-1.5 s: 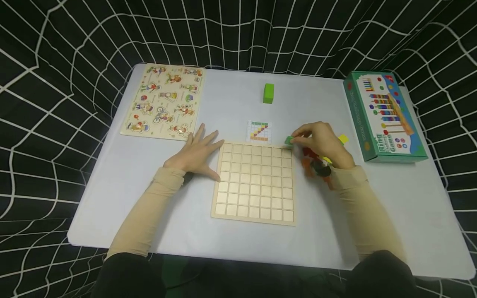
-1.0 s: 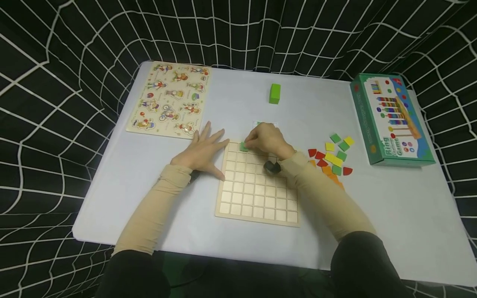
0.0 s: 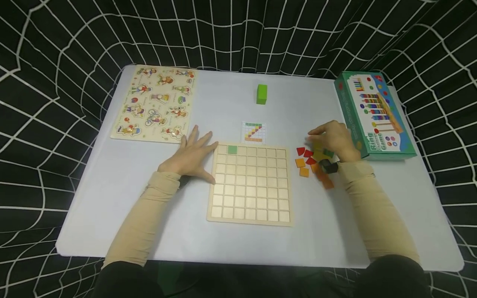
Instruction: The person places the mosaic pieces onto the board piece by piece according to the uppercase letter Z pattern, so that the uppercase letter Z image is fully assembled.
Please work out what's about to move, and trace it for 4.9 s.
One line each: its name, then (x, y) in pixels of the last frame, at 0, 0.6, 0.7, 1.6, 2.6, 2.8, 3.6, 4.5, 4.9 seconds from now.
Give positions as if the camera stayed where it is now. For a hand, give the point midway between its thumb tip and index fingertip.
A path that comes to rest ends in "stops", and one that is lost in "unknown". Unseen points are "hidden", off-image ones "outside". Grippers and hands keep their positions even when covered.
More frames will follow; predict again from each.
green square tile: (322, 136) (322, 135) (322, 136) (325, 139) (273, 141) (253, 145) (242, 150) stops
right hand: (313, 136) (328, 134) (328, 133) (327, 140) (280, 137) (259, 143) (246, 146) (333, 141) (341, 145)

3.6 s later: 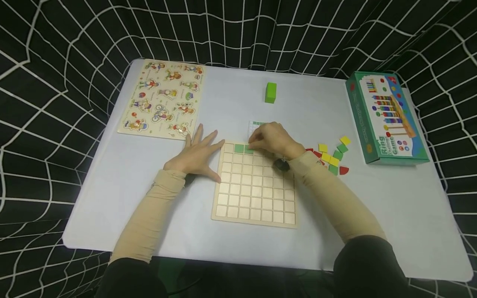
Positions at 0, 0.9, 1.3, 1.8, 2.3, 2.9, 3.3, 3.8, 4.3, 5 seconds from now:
green square tile: (342, 148) (342, 148) (342, 148) (343, 147) (322, 139) (265, 147) (259, 150) stops
right hand: (254, 146) (343, 143) (351, 148) (350, 147) (331, 137) (273, 145) (265, 148) (263, 142) (301, 140) (344, 155)

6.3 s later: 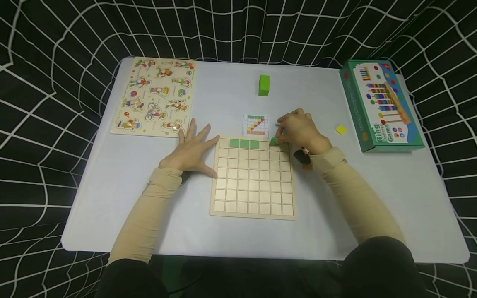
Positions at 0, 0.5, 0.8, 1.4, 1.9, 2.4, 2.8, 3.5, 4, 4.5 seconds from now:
green square tile: (274, 142) (264, 145) stops
green square tile: (330, 161) (330, 161) (330, 161) (330, 161) (330, 161) (331, 162) (324, 156) (275, 146) stops
right hand: (284, 142) (271, 144) (282, 141) (326, 148) (339, 164) (340, 165) (334, 158) (285, 145) (284, 143) (315, 142)

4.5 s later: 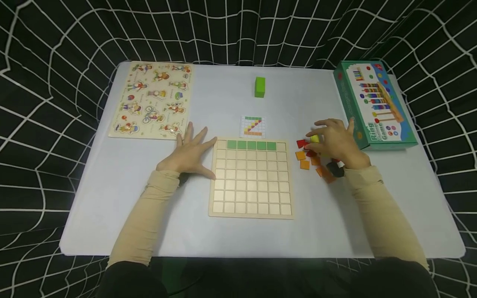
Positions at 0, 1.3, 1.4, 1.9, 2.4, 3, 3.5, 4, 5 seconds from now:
red quarter-circle tile: (311, 153) (310, 153) (310, 153) (302, 147) (270, 155) stops
yellow square tile: (315, 138) (315, 138) (315, 138) (315, 138) (315, 138) (315, 138) (315, 138) (314, 138) (262, 154)
right hand: (311, 142) (317, 156) (316, 156) (308, 149) (276, 157) (289, 149) (321, 135) (320, 138) (269, 154)

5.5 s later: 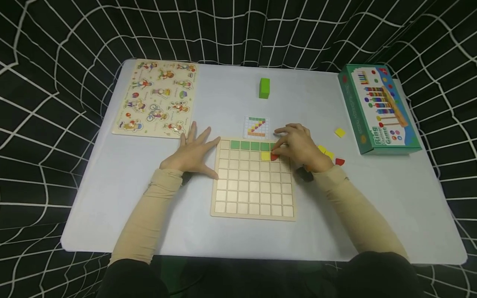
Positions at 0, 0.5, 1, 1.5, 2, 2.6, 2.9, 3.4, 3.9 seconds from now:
red quarter-circle tile: (310, 146) (310, 146) (312, 149) (277, 153) (264, 165) stops
yellow square tile: (329, 155) (329, 155) (329, 155) (329, 155) (329, 155) (329, 155) (329, 155) (330, 155) (278, 152)
right hand: (279, 153) (312, 146) (316, 151) (282, 159) (269, 167) (299, 152) (328, 151) (337, 158) (289, 152)

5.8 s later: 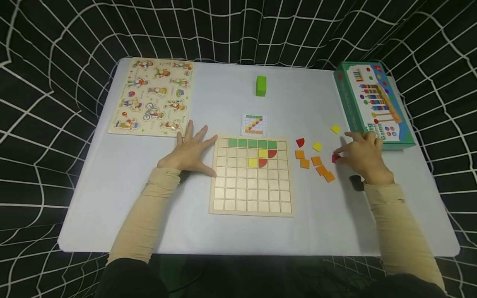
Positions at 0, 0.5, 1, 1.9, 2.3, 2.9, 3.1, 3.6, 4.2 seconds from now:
red quarter-circle tile: (336, 158) (332, 156) (300, 149) (252, 170) stops
yellow square tile: (317, 147) (317, 147) (317, 147) (317, 147) (317, 147) (317, 147) (317, 147) (317, 147) (265, 154)
right hand: (341, 159) (340, 158) (308, 151) (258, 171) (255, 173) (292, 146) (310, 144) (325, 149) (272, 155)

